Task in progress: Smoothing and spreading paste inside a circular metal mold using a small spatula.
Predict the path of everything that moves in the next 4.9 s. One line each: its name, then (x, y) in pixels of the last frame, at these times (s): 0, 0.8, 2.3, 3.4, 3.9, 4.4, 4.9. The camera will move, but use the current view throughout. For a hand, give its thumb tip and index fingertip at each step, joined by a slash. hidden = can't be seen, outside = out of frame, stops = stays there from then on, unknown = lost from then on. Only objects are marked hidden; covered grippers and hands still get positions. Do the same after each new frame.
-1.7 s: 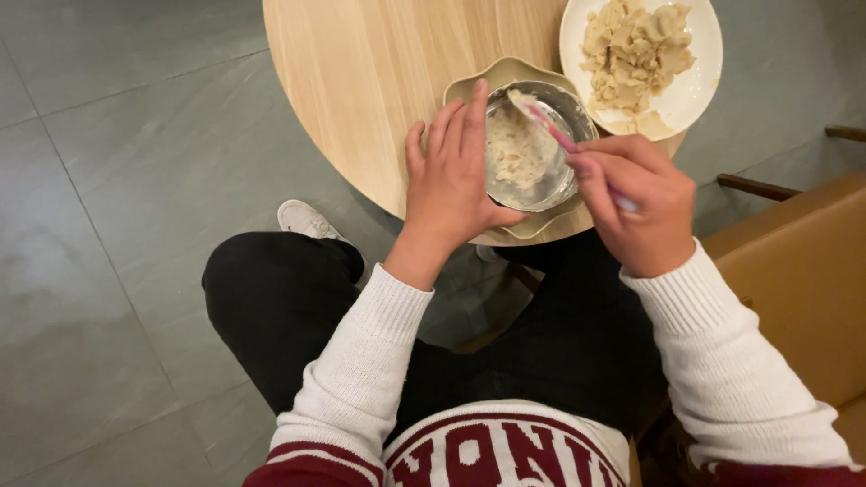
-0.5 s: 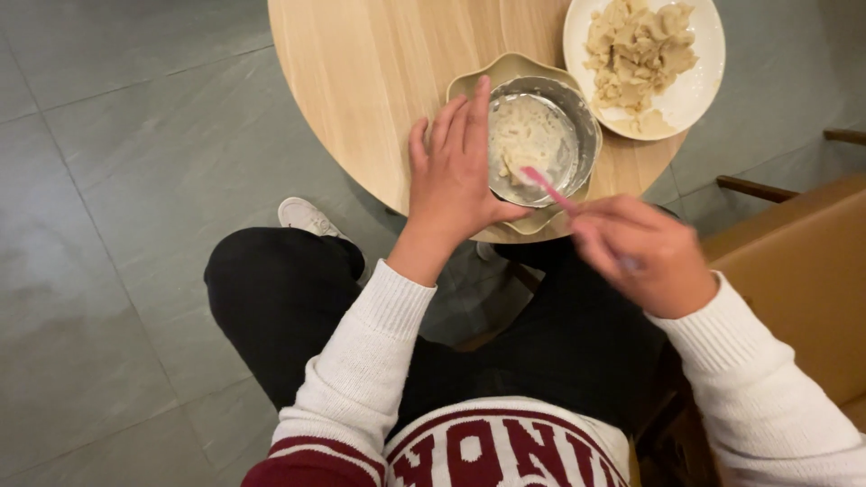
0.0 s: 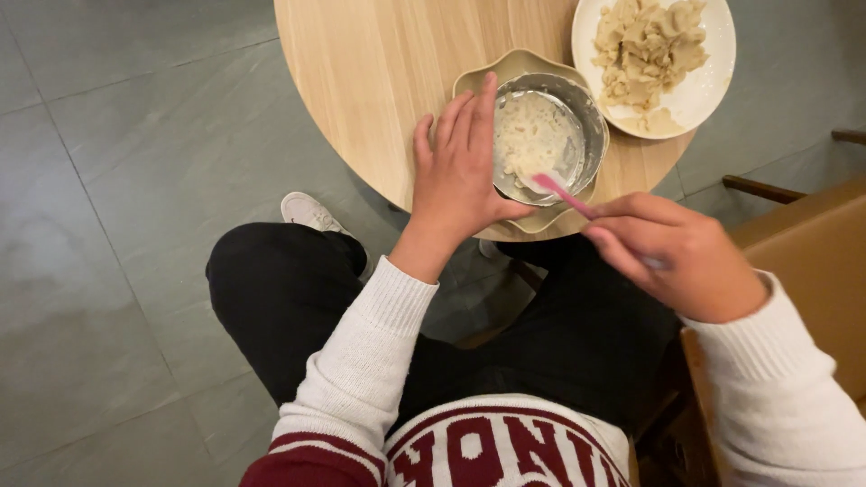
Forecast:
pink silicone spatula: (590, 212) (703, 213) (550, 213) (561, 179) (551, 206) (563, 157) (537, 177)
right hand: (592, 241)/(587, 229) (756, 215)/(743, 216) (540, 239)/(548, 230) (541, 203)/(544, 201) (529, 227)/(535, 219) (552, 190)/(551, 177) (542, 197)/(537, 183)

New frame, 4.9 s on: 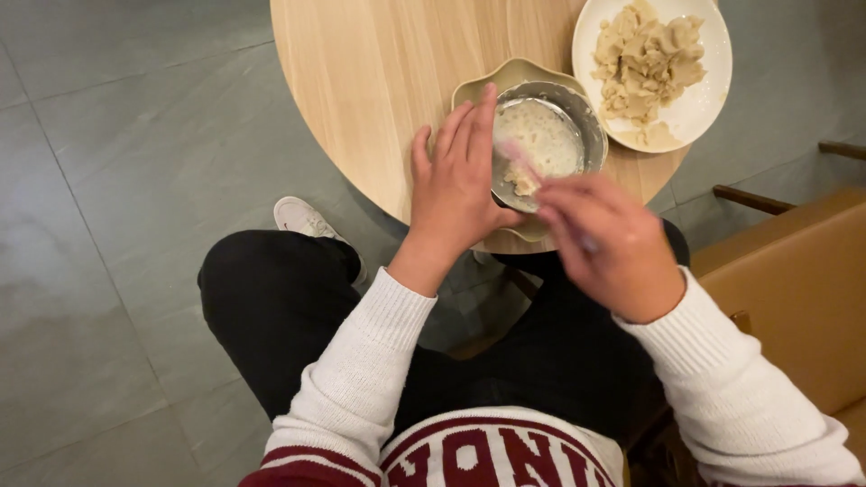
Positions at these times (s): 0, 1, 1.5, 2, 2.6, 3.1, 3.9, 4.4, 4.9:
pink silicone spatula: (539, 187) (525, 209) (650, 215) (655, 209) (674, 239) (620, 184) (636, 175) (626, 164) (576, 207)
right hand: (543, 207)/(538, 193) (531, 251)/(516, 236) (690, 205)/(673, 211) (665, 241)/(663, 229) (684, 280)/(684, 261) (644, 161)/(622, 174) (625, 180)/(631, 180) (642, 166)/(627, 165) (576, 233)/(571, 213)

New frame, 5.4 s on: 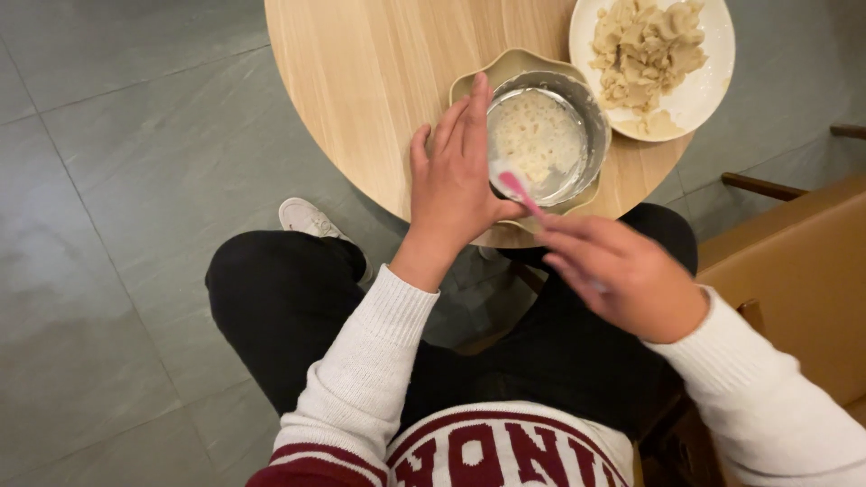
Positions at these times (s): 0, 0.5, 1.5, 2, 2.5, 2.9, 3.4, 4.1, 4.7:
pink silicone spatula: (539, 216) (587, 212) (612, 195) (596, 185) (568, 191) (606, 176) (746, 89) (749, 134) (580, 151)
round metal sieve mold: (544, 139) (545, 138) (546, 138) (543, 139) (545, 137) (538, 133) (506, 132) (502, 122) (499, 124)
olive scalloped bowl: (529, 138) (529, 138) (529, 138) (529, 138) (529, 138) (523, 136) (498, 133) (496, 124) (492, 127)
left hand: (540, 217)/(477, 81) (536, 220)/(479, 81) (533, 219)/(481, 82) (532, 220)/(481, 83) (529, 222)/(484, 82) (524, 216)/(475, 77) (491, 218)/(447, 67) (505, 214)/(476, 37) (521, 214)/(453, 59)
right hand: (554, 260)/(544, 232) (605, 257)/(591, 236) (631, 220)/(610, 212) (604, 222)/(596, 214) (585, 229)/(570, 215) (640, 170)/(625, 176) (790, 40)/(773, 38) (771, 141)/(790, 138) (557, 164)/(552, 148)

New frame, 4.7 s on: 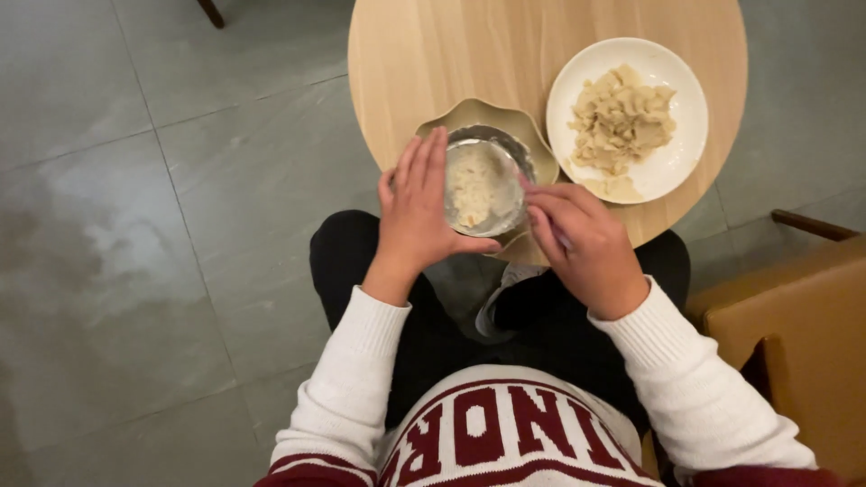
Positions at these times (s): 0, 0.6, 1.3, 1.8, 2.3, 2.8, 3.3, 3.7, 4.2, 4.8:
pink silicone spatula: (540, 210) (513, 196) (508, 197) (504, 205) (540, 205) (476, 236) (595, 214) (609, 210) (633, 212) (633, 220)
round metal sieve mold: (480, 181) (491, 181) (495, 178) (491, 180) (494, 181) (493, 179) (494, 182) (498, 178) (505, 144) (512, 172)
left hand: (499, 254)/(443, 132) (499, 247)/(442, 134) (504, 248)/(441, 134) (496, 247)/(441, 136) (497, 246)/(442, 136) (486, 235)/(437, 137) (513, 255)/(457, 135) (523, 244)/(486, 117) (531, 202)/(459, 79) (427, 141)/(512, 142)
right hand: (521, 219)/(517, 206) (513, 237)/(505, 222) (507, 235)/(501, 223) (511, 230)/(502, 217) (535, 238)/(528, 226) (482, 263)/(476, 249) (648, 222)/(619, 214) (647, 248)/(634, 236) (655, 262)/(638, 239) (653, 274)/(648, 242)

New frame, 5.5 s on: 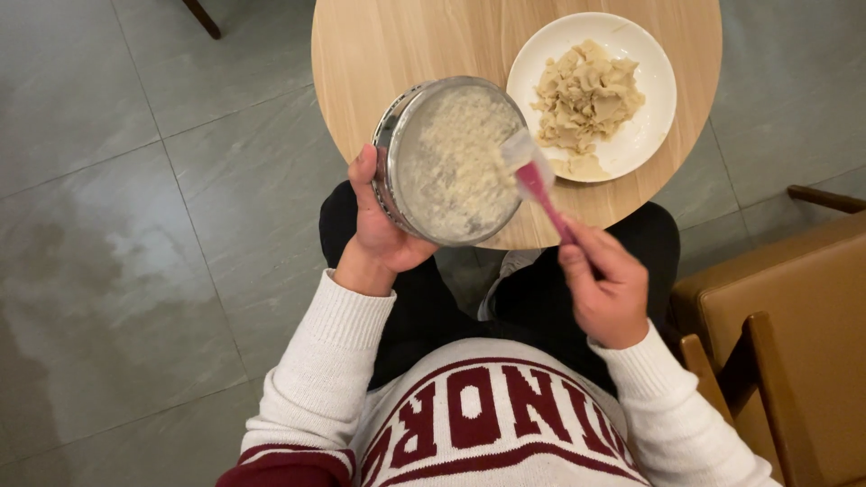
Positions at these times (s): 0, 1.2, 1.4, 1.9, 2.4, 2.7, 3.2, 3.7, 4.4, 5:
pink silicone spatula: (549, 210) (569, 189) (544, 220) (544, 240) (574, 195) (566, 204) (575, 203) (591, 193) (635, 184) (616, 248)
round metal sieve mold: (451, 161) (477, 169) (481, 169) (483, 163) (486, 176) (497, 186) (508, 193) (501, 182) (503, 216) (495, 207)
left hand: (358, 141)/(451, 121) (387, 154)/(470, 135) (393, 154)/(475, 137) (396, 157)/(482, 143) (398, 161)/(479, 148) (404, 165)/(489, 156) (416, 172)/(496, 170) (411, 166)/(495, 156) (419, 174)/(509, 177) (413, 172)/(499, 169)
right hand: (562, 247)/(564, 218) (576, 230)/(579, 198) (563, 250)/(563, 223) (565, 272)/(562, 243) (591, 235)/(598, 205) (583, 237)/(588, 208) (582, 246)/(583, 220) (588, 246)/(587, 219) (659, 207)/(655, 183) (659, 259)/(646, 232)

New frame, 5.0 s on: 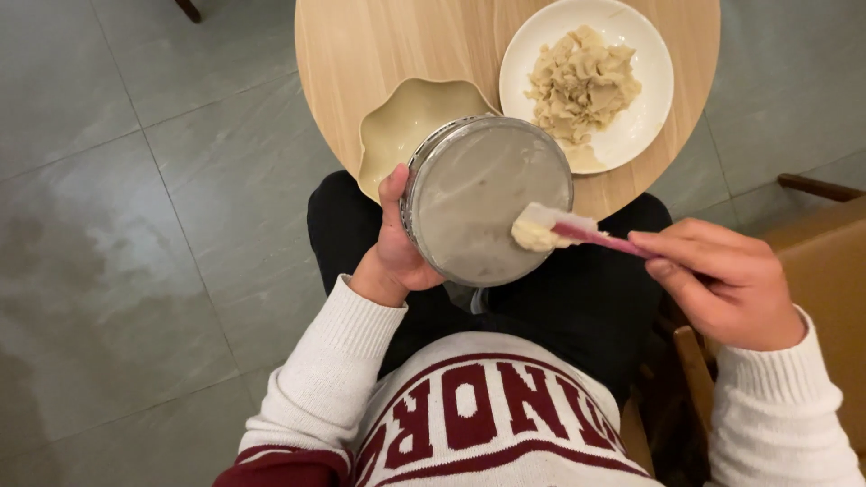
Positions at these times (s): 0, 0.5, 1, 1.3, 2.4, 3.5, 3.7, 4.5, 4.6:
pink silicone spatula: (612, 242) (542, 237) (637, 186) (624, 178) (697, 163) (637, 186) (626, 187) (563, 166) (580, 154)
round metal sieve mold: (487, 200) (480, 154) (434, 139) (438, 142) (431, 154) stops
left hand: (401, 165)/(492, 161) (418, 160)/(480, 140) (480, 188)/(377, 95) (488, 188)/(395, 97) (492, 198)/(399, 107) (556, 200)/(528, 153) (558, 199)/(534, 147) (545, 213)/(537, 153) (545, 212)/(537, 153)
right hand: (656, 254)/(642, 226) (574, 274)/(564, 244) (638, 232)/(646, 195) (622, 230)/(630, 195) (727, 183)/(709, 172) (654, 194)/(634, 190) (641, 202)/(623, 189) (593, 186)/(575, 169) (612, 180)/(597, 159)

